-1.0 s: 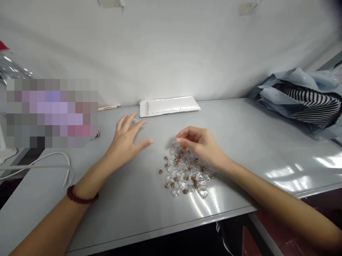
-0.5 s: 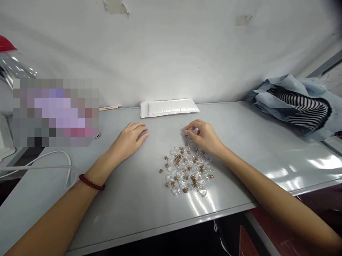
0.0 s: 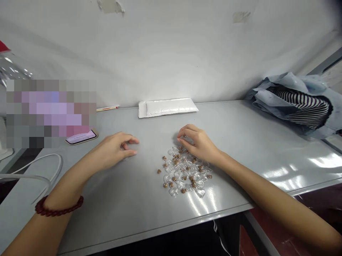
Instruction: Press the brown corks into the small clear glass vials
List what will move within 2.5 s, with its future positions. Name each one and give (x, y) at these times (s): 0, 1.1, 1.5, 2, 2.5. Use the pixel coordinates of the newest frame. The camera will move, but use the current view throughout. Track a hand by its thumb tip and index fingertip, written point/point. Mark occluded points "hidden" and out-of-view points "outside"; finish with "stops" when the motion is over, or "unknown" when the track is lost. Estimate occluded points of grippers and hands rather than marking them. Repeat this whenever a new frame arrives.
small brown cork: (159, 171) (161, 177) (159, 174) (162, 161) (166, 148)
small clear glass vial: hidden hidden hidden (183, 148) (170, 149)
left hand: (138, 150)/(138, 144) (162, 173)/(161, 167) (160, 178)/(159, 181) (158, 164)/(161, 168) (164, 150)/(166, 149)
right hand: (181, 139)/(179, 141) (170, 150)/(164, 152) (174, 148)/(173, 151) (178, 149)/(179, 153) (170, 152)/(168, 154)

